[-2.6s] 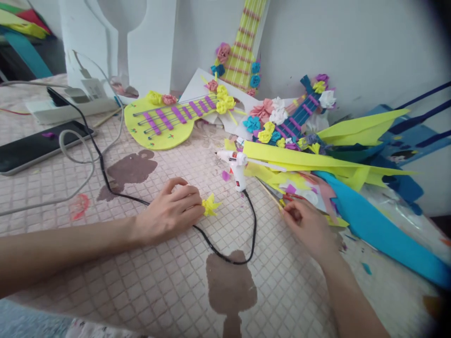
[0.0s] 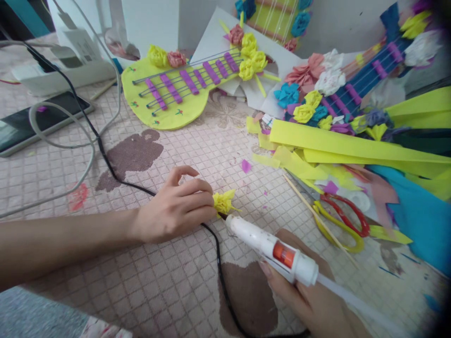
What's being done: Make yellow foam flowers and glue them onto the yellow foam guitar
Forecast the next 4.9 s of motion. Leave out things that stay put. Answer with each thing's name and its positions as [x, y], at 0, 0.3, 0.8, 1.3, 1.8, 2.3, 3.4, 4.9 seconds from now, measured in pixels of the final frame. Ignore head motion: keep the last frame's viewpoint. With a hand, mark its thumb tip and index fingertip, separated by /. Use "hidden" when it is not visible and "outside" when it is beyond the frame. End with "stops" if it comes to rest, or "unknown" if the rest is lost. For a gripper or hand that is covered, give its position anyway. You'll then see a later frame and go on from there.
white hot glue gun: [273, 252] [275, 251] [282, 251] [296, 249] [304, 242] [313, 217] [270, 159] [270, 159]
small yellow foam flower: [223, 202] [223, 203] [224, 201] [225, 198] [223, 198] [219, 189] [254, 219] [240, 226]
thin wooden skewer: [320, 219] [320, 219] [320, 219] [320, 219] [320, 219] [320, 219] [320, 219] [312, 205]
left hand: [210, 209]/[217, 214] [210, 209]/[216, 214] [214, 209]/[217, 211] [216, 205]/[217, 208] [216, 205]/[224, 188] [211, 199]/[220, 181] [247, 227]/[263, 196] [234, 232]/[250, 208]
right hand: [267, 259]/[276, 271] [269, 261]/[277, 271] [272, 261]/[280, 271] [278, 261]/[285, 270] [283, 256]/[280, 258] [292, 231]/[283, 228] [299, 224]/[288, 216] [315, 211]/[312, 206]

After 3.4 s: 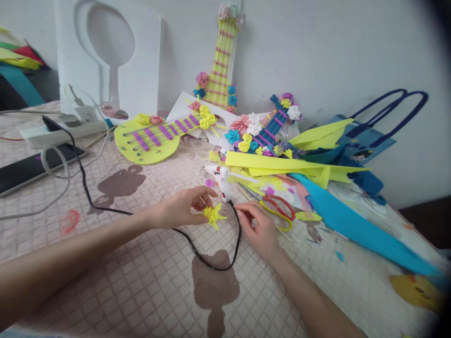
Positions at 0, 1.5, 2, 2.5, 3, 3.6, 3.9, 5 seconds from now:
small yellow foam flower: [213, 214] [205, 222] [206, 223] [205, 223] [205, 222] [204, 217] stops
thin wooden skewer: [252, 198] [255, 203] [255, 207] [231, 217] [228, 223] [220, 224] [216, 226] [232, 241]
left hand: [208, 219]/[217, 198] [201, 227]/[212, 209] [201, 228]/[212, 210] [199, 228]/[211, 211] [199, 228]/[212, 211] [199, 224]/[210, 205] stops
right hand: [241, 213]/[235, 210] [259, 207]/[257, 205] [261, 211]/[259, 212] [238, 222]/[236, 222] [231, 226]/[229, 226] [232, 229]/[219, 222] [226, 234]/[214, 229] [233, 225]/[225, 219]

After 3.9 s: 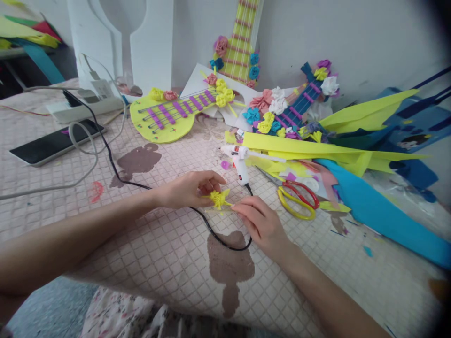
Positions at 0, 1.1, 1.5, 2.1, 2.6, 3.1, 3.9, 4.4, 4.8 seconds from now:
thin wooden skewer: [234, 207] [250, 223] [260, 220] [254, 216] [239, 209] [239, 207] [241, 213] [249, 205] [239, 213]
left hand: [215, 203]/[225, 186] [211, 203]/[224, 188] [212, 203]/[225, 189] [212, 206]/[226, 190] [211, 207]/[226, 195] [212, 207]/[226, 197] stops
right hand: [243, 215]/[231, 209] [250, 207]/[242, 201] [249, 208]/[249, 208] [243, 217]/[251, 211] [242, 213]/[243, 215] [243, 212]/[238, 208] [238, 216]/[230, 215] [247, 208]/[243, 203] [237, 215]/[235, 215]

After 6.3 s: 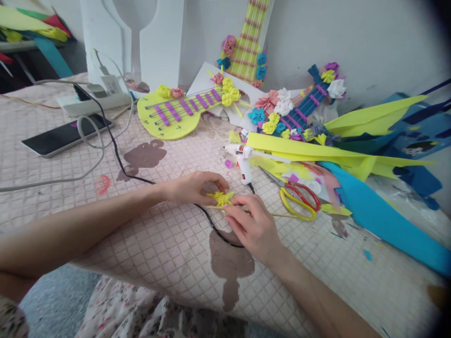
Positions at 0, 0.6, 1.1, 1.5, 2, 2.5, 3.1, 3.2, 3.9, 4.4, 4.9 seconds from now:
left hand: [218, 203]/[228, 192] [217, 204]/[229, 193] [218, 193]/[231, 182] [227, 215]/[218, 207] [224, 207]/[217, 211] [220, 208]/[213, 214] [220, 211]/[216, 215] [220, 212]/[215, 215] [218, 213]/[216, 213] stops

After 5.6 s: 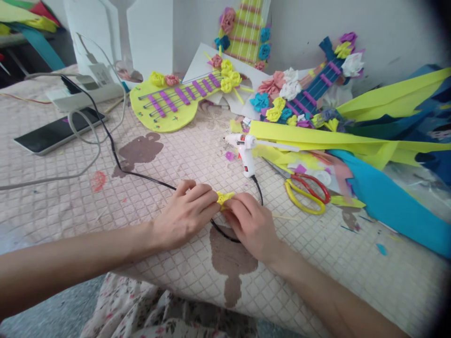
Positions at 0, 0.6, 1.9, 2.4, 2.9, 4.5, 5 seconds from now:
white hot glue gun: [245, 146] [245, 146] [245, 146] [245, 146] [245, 146] [243, 191] [242, 195]
small yellow foam flower: [223, 198] [224, 199] [222, 200] [217, 191] [210, 179] [207, 176] [206, 176]
thin wooden skewer: [254, 213] [254, 212] [254, 218] [287, 185] hidden [267, 176] [267, 176]
left hand: [218, 208]/[218, 209] [219, 209]/[218, 210] [214, 208]/[214, 209] [210, 196]/[209, 199] [200, 181]/[204, 185] [197, 178]/[202, 184] [197, 178]/[202, 185]
right hand: [227, 210]/[224, 209] [228, 211]/[223, 213] [230, 213]/[229, 211] [291, 193]/[290, 196] [257, 173]/[264, 159] [246, 210]/[241, 213] [243, 214]/[245, 221]

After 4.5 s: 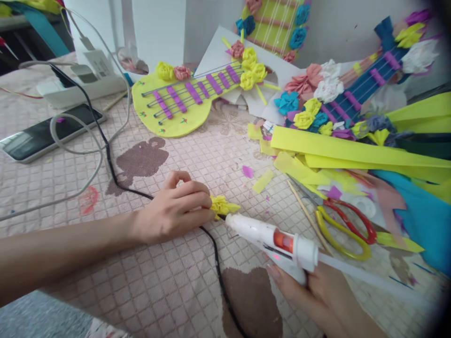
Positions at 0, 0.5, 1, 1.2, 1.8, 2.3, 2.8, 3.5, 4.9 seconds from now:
white hot glue gun: [275, 244] [271, 243] [272, 242] [272, 242] [276, 242] [280, 243] [283, 244] [287, 246] [301, 181]
small yellow foam flower: [221, 206] [221, 205] [220, 205] [220, 205] [220, 206] [221, 205] [221, 203] [222, 203] [232, 190]
left hand: [209, 209]/[215, 216] [209, 209]/[215, 217] [211, 212]/[213, 215] [213, 213]/[213, 214] [211, 214]/[213, 215] [213, 212]/[212, 213] [213, 210]/[212, 210] [211, 206]/[214, 193] [223, 195]/[235, 169]
right hand: [274, 263]/[267, 266] [268, 264]/[270, 273] [269, 261]/[273, 269] [269, 262]/[269, 265] [269, 263]/[266, 263] [273, 266]/[269, 259] [274, 267]/[268, 252] [276, 268]/[275, 265] [285, 198]/[288, 203]

